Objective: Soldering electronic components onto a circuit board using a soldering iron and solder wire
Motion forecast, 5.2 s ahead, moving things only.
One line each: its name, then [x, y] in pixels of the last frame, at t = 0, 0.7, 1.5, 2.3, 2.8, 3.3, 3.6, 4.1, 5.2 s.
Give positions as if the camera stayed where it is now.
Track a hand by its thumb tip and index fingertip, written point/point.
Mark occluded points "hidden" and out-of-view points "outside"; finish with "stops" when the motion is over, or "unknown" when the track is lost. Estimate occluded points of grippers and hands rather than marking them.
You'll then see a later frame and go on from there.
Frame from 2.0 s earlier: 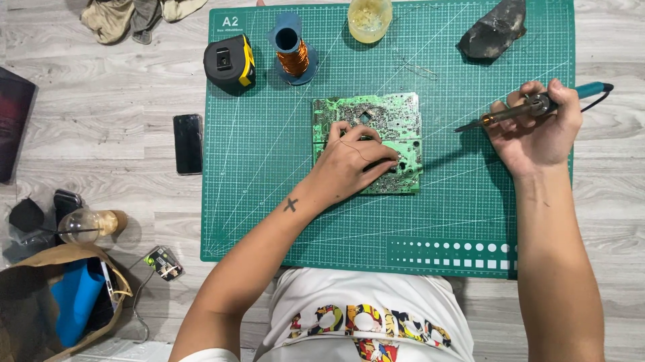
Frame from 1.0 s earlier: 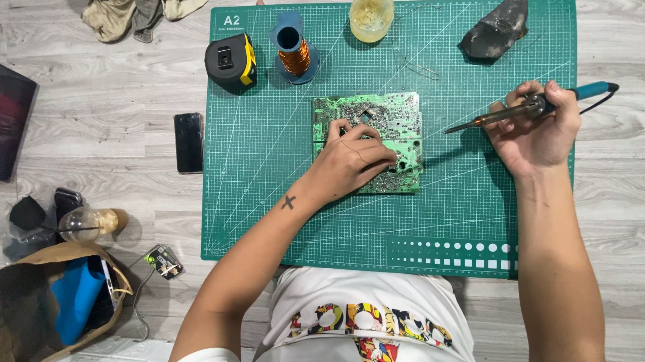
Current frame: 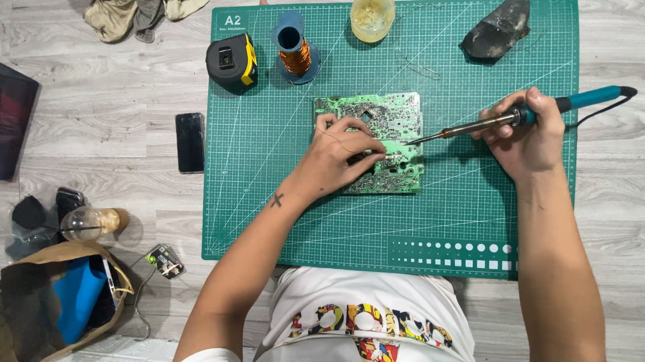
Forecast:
teal-handled soldering iron: [518, 116] [501, 124] [498, 129] [503, 152] [503, 146] [505, 144] [504, 131] [490, 95] [475, 103]
thin piece of wire: [345, 147] [346, 152] [337, 170] [336, 171] [333, 172] [332, 172] [332, 172] [314, 136] [381, 163]
left hand: [380, 158]/[383, 153] [377, 166]/[381, 164] [372, 172]/[376, 168] [374, 170]/[376, 166] [371, 169]/[371, 167] [371, 168]/[370, 166] [373, 168]/[372, 166] [314, 115]/[314, 107] [375, 163]/[378, 155]
right hand: [533, 90]/[503, 107] [485, 121]/[481, 125] [473, 126]/[466, 132] [467, 154]/[468, 155] [470, 150]/[470, 148] [477, 145]/[476, 144] [479, 124]/[472, 128] [501, 99]/[478, 83] [394, 157]/[390, 165]

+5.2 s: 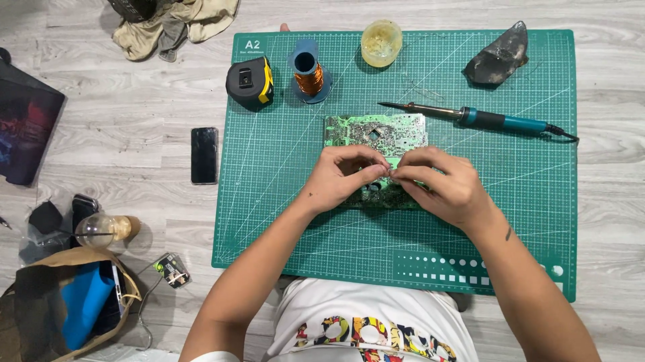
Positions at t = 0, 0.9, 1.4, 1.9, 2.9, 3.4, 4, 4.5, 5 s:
teal-handled soldering iron: [474, 118] [474, 118] [474, 118] [474, 118] [491, 103] [507, 105] [494, 124] [493, 129] [494, 133]
green circuit board: [375, 161] [375, 161] [375, 161] [375, 161] [375, 161] [375, 161] [379, 159] [396, 147] [399, 146]
thin piece of wire: [388, 173] [393, 183] [391, 182] [390, 178] [323, 196] [322, 193] [322, 197] [329, 185] [312, 169]
left hand: [382, 173]/[385, 166] [384, 175]/[393, 163] [383, 176]/[386, 170] [385, 178]/[388, 165] [357, 197]/[358, 194] [361, 202]/[362, 199] [358, 200]/[358, 199] [367, 185]/[363, 186] [351, 160]/[353, 153]
right hand: [400, 167]/[396, 174] [398, 184]/[400, 184] [398, 184]/[397, 185] [399, 175]/[398, 176] [476, 111]/[486, 85] [525, 95]/[533, 104] [499, 113]/[483, 119] [499, 117]/[485, 123] [499, 120]/[491, 122]

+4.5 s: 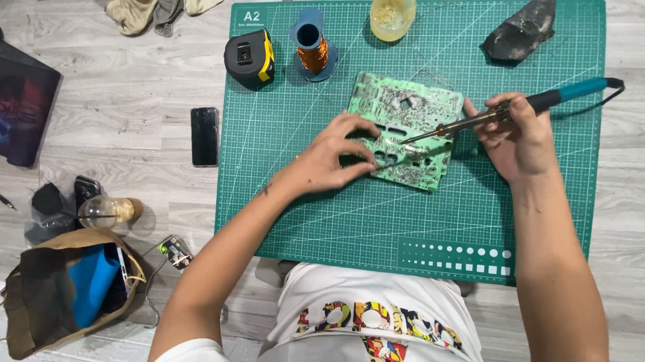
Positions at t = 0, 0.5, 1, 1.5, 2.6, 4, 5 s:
teal-handled soldering iron: [509, 111] [509, 115] [507, 116] [504, 116] [524, 113] [540, 111] [535, 109]
thin piece of wire: [333, 169] [315, 152] [317, 156] [317, 152] [334, 137] [338, 124] [336, 118]
left hand: [372, 169]/[368, 170] [356, 143]/[359, 136] [357, 155]/[359, 150] [357, 151]/[359, 147] [374, 128]/[377, 122] [373, 106]/[377, 98] [369, 103]/[374, 92]
right hand: [516, 98]/[499, 105] [515, 102]/[506, 105] [506, 104]/[496, 105] [499, 107]/[491, 107] [528, 99]/[516, 98] [533, 88]/[529, 90] [522, 94]/[515, 90]

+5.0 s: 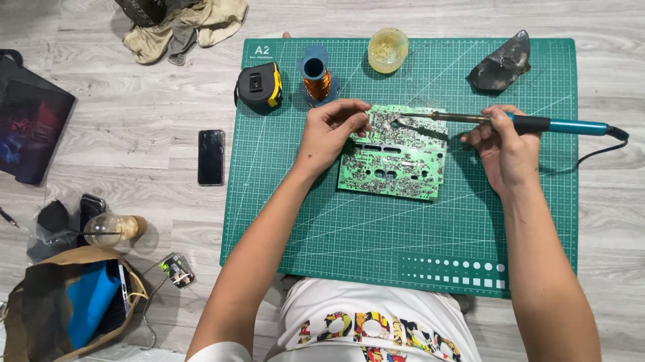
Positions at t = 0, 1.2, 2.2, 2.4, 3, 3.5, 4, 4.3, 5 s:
teal-handled soldering iron: [506, 122] [498, 126] [504, 125] [504, 124] [507, 123] [505, 122] [498, 123] [498, 124] [493, 128]
thin piece of wire: [338, 131] [339, 146] [368, 151] [370, 151] [352, 132] [342, 129] [328, 126] [321, 123] [317, 116]
left hand: [366, 118]/[371, 109] [372, 146]/[376, 141] [402, 160]/[404, 152] [405, 160]/[406, 153] [388, 136]/[389, 129] [379, 128]/[378, 125] [359, 132]/[362, 125] [355, 125]/[359, 118] [352, 121]/[354, 114]
right hand: [495, 112]/[491, 110] [482, 119]/[480, 116] [486, 116]/[486, 116] [487, 116]/[485, 116] [496, 112]/[493, 111] [494, 110]/[489, 112] [489, 111]/[481, 113] [490, 110]/[478, 115] [491, 118]/[474, 124]

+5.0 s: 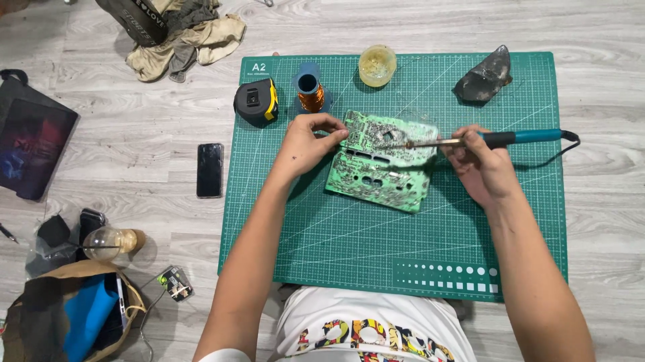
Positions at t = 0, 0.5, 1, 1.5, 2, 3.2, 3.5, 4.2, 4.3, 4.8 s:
teal-handled soldering iron: [474, 140] [476, 138] [481, 161] [465, 172] [460, 172] [462, 159] [465, 171] [462, 185] [462, 186] [459, 181]
green circuit board: [382, 161] [380, 159] [380, 167] [374, 173] [375, 176] [371, 177] [372, 178] [372, 185] stops
thin piece of wire: [312, 131] [307, 134] [305, 136] [304, 137] [306, 136] [295, 162] [298, 157] [299, 148] [300, 146] [312, 141]
left hand: [344, 135]/[346, 129] [341, 146]/[341, 144] [341, 140]/[342, 136] [340, 147]/[341, 143] [342, 148]/[342, 145] [321, 189]/[323, 186] [324, 181]/[327, 178] [331, 163]/[333, 160] [331, 163]/[333, 160] [344, 148]/[345, 145]
right hand: [472, 130]/[457, 136] [471, 133]/[465, 134] [473, 164]/[464, 162] [457, 182]/[447, 178] [454, 182]/[445, 177] [452, 167]/[445, 161] [458, 184]/[447, 176] [457, 202]/[443, 190] [455, 204]/[443, 192] [452, 198]/[443, 189]

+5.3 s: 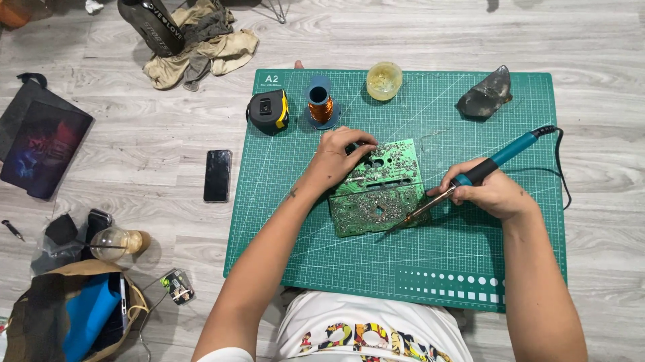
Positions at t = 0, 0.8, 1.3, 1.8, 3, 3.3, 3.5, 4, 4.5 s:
teal-handled soldering iron: [462, 182] [462, 177] [472, 153] stops
right hand: [451, 198]/[443, 189] [451, 186]/[444, 179] [455, 148]/[450, 147] [459, 145]/[454, 145] [459, 141]/[453, 142] [458, 142]/[453, 141] [458, 141]/[453, 141] [457, 141]/[452, 141] [456, 146]/[453, 146]

